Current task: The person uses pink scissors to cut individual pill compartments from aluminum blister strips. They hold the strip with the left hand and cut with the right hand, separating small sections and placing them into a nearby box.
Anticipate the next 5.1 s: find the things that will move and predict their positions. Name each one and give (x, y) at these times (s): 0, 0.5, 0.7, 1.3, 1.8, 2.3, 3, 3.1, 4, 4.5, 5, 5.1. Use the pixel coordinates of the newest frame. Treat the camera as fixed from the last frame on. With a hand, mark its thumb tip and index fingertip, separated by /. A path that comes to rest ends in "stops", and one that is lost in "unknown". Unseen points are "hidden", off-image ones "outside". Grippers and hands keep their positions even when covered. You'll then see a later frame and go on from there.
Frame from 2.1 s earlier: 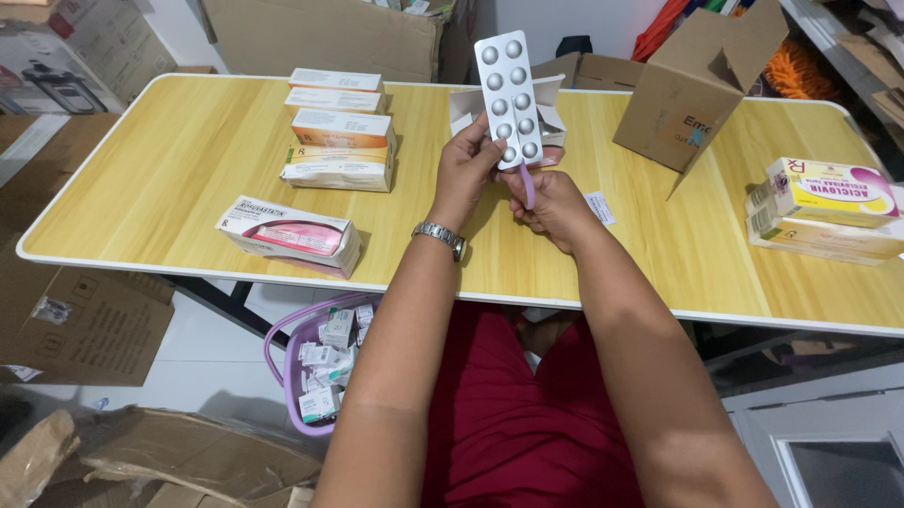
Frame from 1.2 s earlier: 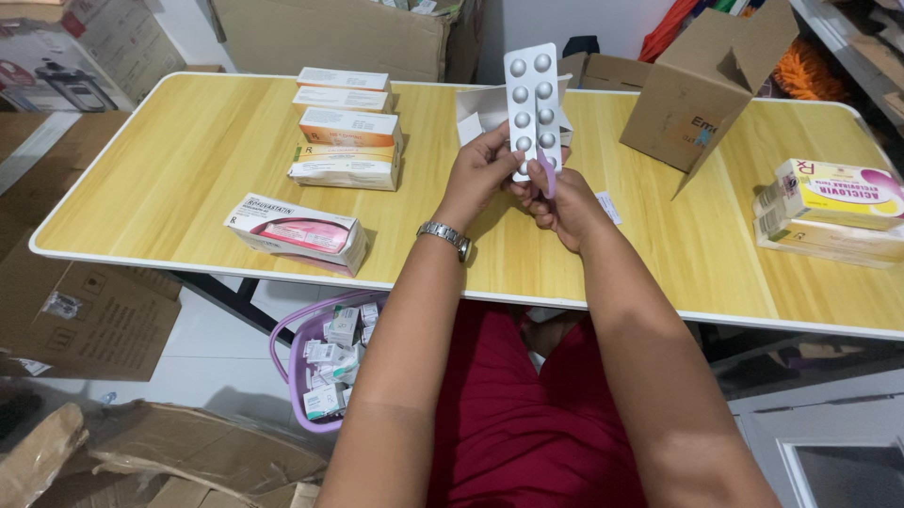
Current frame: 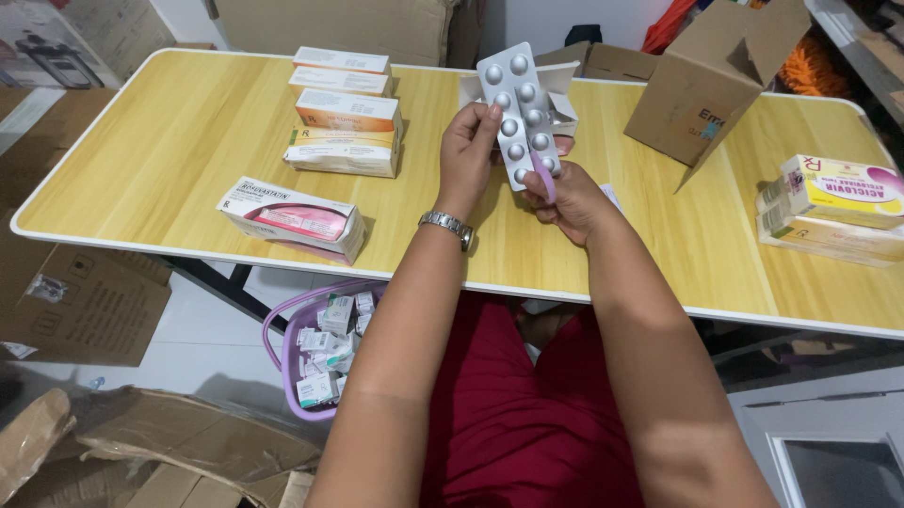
pink scissors: (538, 164) (535, 165) (537, 164) (547, 155) (546, 156) (543, 156) (549, 146) (548, 146) (548, 142) (581, 124) (592, 119) (595, 123)
silver blister strip: (518, 116) (513, 114) (515, 114) (530, 135) (531, 133) (529, 135) (535, 148) (534, 148) (529, 156) (496, 191) (499, 139) (466, 128)
silver five-pill blister strip: hidden hidden hidden hidden hidden hidden hidden hidden (574, 144) (601, 137) (639, 117) (630, 112)
left hand: (495, 109)/(502, 126) (493, 109)/(501, 122) (495, 109)/(499, 128) (517, 125)/(514, 144) (516, 121)/(513, 142) (514, 119)/(506, 143) (525, 128)/(513, 153) (524, 128)/(513, 151) (528, 134)/(523, 152) (519, 164)/(517, 173) (526, 132)/(534, 132) (496, 115)/(503, 110)
right hand: (526, 175)/(530, 179) (522, 173)/(527, 182) (526, 171)/(528, 179) (537, 155)/(516, 173) (536, 154)/(518, 174) (530, 156)/(517, 180) (540, 146)/(519, 172) (540, 147)/(518, 170) (536, 151)/(522, 172) (546, 150)/(554, 129) (564, 140)/(584, 122) (563, 147)/(586, 121)

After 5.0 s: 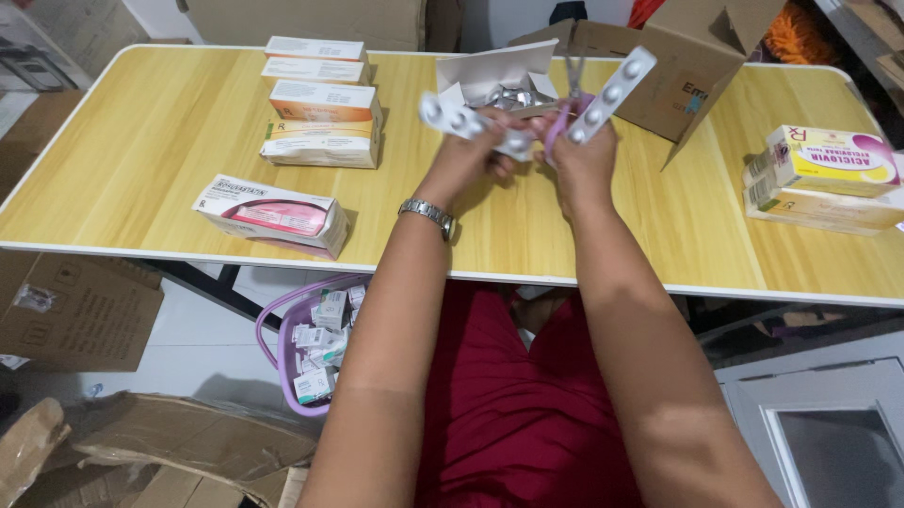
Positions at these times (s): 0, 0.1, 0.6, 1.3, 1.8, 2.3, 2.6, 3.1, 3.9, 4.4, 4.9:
pink scissors: (571, 102) (573, 106) (540, 109) (590, 40) (484, 161) (482, 157) (487, 147) (492, 144) (497, 132) (497, 132) (502, 127)
silver blister strip: (477, 126) (444, 116) (400, 104) (403, 105) (398, 101) (401, 107) (399, 94) (435, 99) (447, 100) (448, 98) (457, 93)
silver five-pill blister strip: (612, 96) (603, 91) (596, 129) (587, 182) stops
left hand: (504, 118)/(512, 118) (473, 102)/(480, 96) (432, 91)/(413, 73) (418, 95)/(417, 79) (429, 89)/(414, 71) (437, 100)/(433, 78) (434, 89)/(438, 66) (451, 91)/(451, 78) (466, 91)/(461, 80) (462, 89)/(463, 79) (442, 89)/(444, 93)
right hand: (544, 124)/(564, 105) (542, 131)/(565, 103) (516, 136)/(552, 110) (545, 72)/(578, 56) (475, 183)/(487, 195) (476, 174)/(482, 196) (482, 166)/(483, 191) (488, 156)/(482, 186) (490, 142)/(494, 174) (489, 143)/(495, 175) (493, 137)/(503, 170)

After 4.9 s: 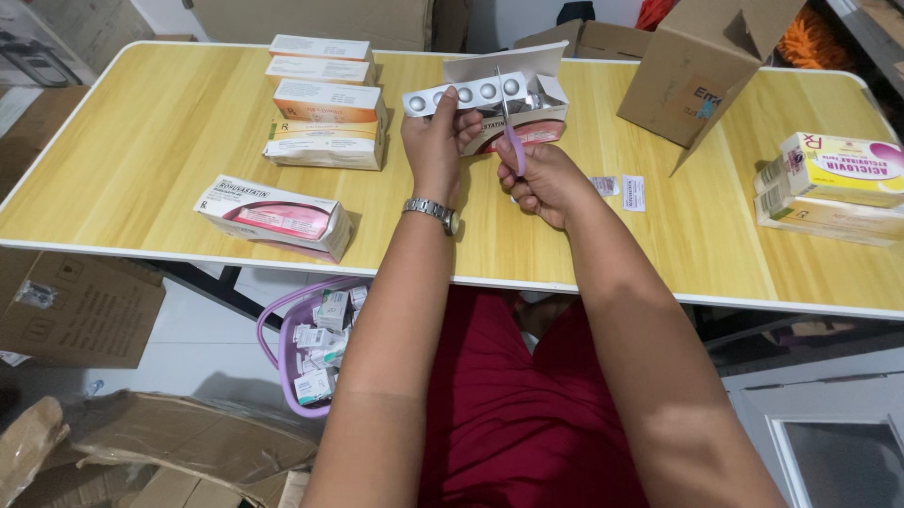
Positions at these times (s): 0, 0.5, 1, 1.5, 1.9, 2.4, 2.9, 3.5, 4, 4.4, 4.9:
silver blister strip: (465, 95) (441, 90) (463, 95) (464, 95) (465, 96) (459, 94) (463, 90) (476, 95) (476, 94) (470, 94) (479, 89)
left hand: (449, 91)/(451, 95) (439, 88)/(447, 91) (463, 92)/(463, 93) (463, 94)/(464, 94) (465, 93)/(466, 93) (445, 93)/(457, 83) (453, 91)/(452, 81) (468, 95)/(470, 88) (460, 94)/(466, 84) (454, 95)/(463, 81) (460, 92)/(464, 102)

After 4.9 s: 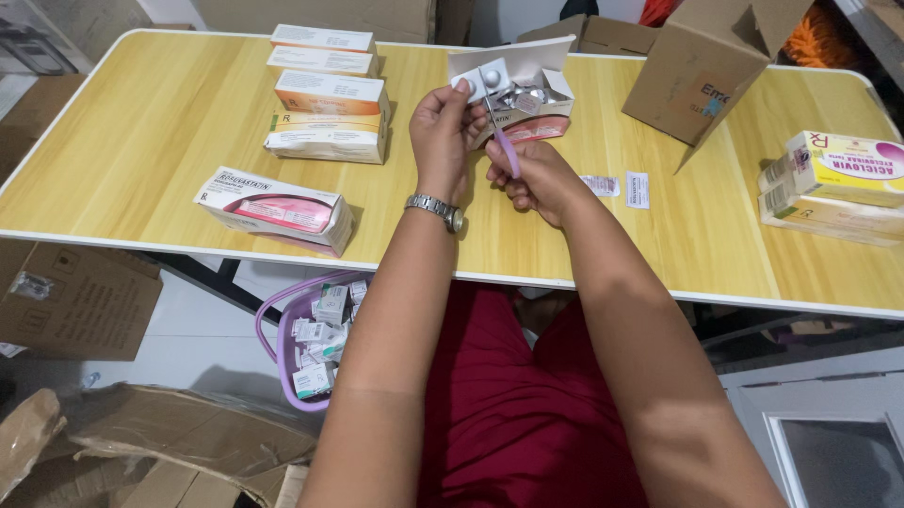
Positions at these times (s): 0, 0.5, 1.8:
pink scissors: (499, 133) (501, 129) (593, 99)
silver five-pill blister strip: (596, 185) (596, 185) (572, 178)
left hand: (461, 84)/(465, 95) (469, 87)/(473, 95) (548, 186)/(546, 175)
right hand: (491, 145)/(500, 175) (494, 142)/(503, 171) (565, 117)/(579, 146)

